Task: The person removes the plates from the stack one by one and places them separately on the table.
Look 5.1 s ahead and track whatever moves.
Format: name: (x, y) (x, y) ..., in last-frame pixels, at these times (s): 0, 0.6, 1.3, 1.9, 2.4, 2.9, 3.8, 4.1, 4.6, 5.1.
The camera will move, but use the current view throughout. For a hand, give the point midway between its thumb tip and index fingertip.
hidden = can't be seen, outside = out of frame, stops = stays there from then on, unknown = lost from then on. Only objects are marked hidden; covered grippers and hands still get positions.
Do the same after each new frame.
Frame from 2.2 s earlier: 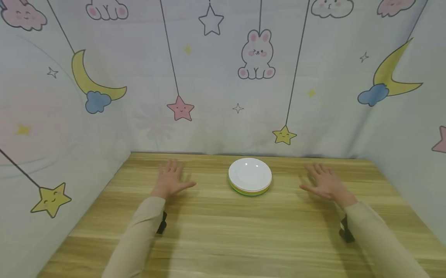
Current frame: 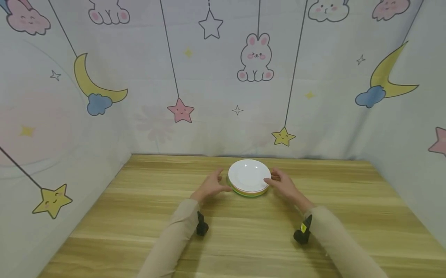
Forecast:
white plate: (249, 175) (250, 176) (250, 175) (251, 176) (255, 176) (263, 176) (277, 174) (284, 173) (292, 176) (300, 180)
right hand: (262, 174) (261, 175) (262, 175) (266, 174) (270, 173) (277, 170) (292, 172) (299, 173) (307, 178) (315, 182)

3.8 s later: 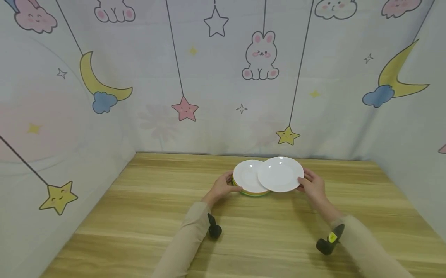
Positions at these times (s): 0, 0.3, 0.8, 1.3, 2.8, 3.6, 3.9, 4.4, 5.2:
white plate: (281, 174) (288, 173) (297, 176) (305, 180) (302, 184) stops
right hand: (296, 172) (304, 173) (312, 178) (320, 182) (314, 190) (315, 193) (316, 192) (317, 186) (285, 174)

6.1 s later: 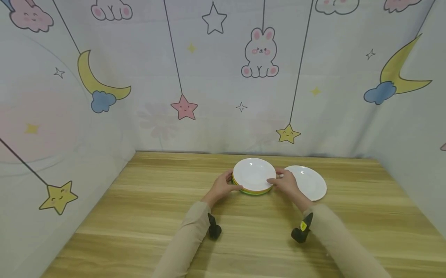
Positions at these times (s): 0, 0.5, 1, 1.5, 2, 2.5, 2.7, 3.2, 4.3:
white plate: (254, 175) (255, 175) (255, 174) (256, 173) (258, 173) (266, 171) (271, 170) (283, 171) (312, 173)
right hand: (266, 174) (267, 175) (268, 174) (269, 173) (270, 172) (279, 171) (285, 170) (298, 173) (326, 179)

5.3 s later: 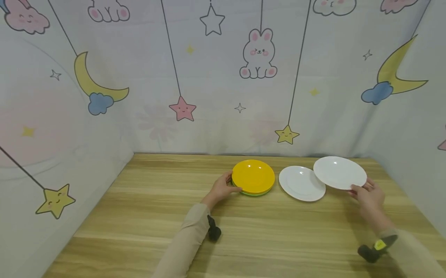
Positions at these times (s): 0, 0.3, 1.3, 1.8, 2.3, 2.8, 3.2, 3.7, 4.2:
white plate: (340, 173) (349, 174) (351, 182) stops
right hand: (353, 182) (361, 184) (364, 192) (364, 194) (364, 197) (365, 197) (363, 189) (324, 173) (287, 169)

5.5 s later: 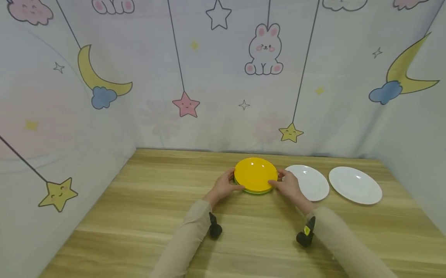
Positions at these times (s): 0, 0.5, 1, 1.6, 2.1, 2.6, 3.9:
yellow plate: (256, 174) (256, 174) (258, 174) (259, 176) (261, 176) (269, 176) (299, 195)
right hand: (268, 176) (269, 176) (271, 175) (271, 174) (275, 175) (284, 176) (315, 197)

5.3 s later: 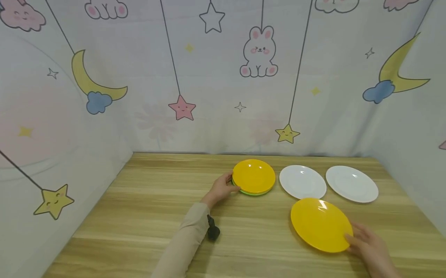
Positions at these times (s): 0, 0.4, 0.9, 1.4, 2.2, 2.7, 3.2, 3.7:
yellow plate: (322, 225) (323, 229) (321, 229) (317, 229) stops
right hand: (336, 224) (341, 230) (335, 230) (334, 231) (329, 211) (296, 188) (272, 184) (264, 178)

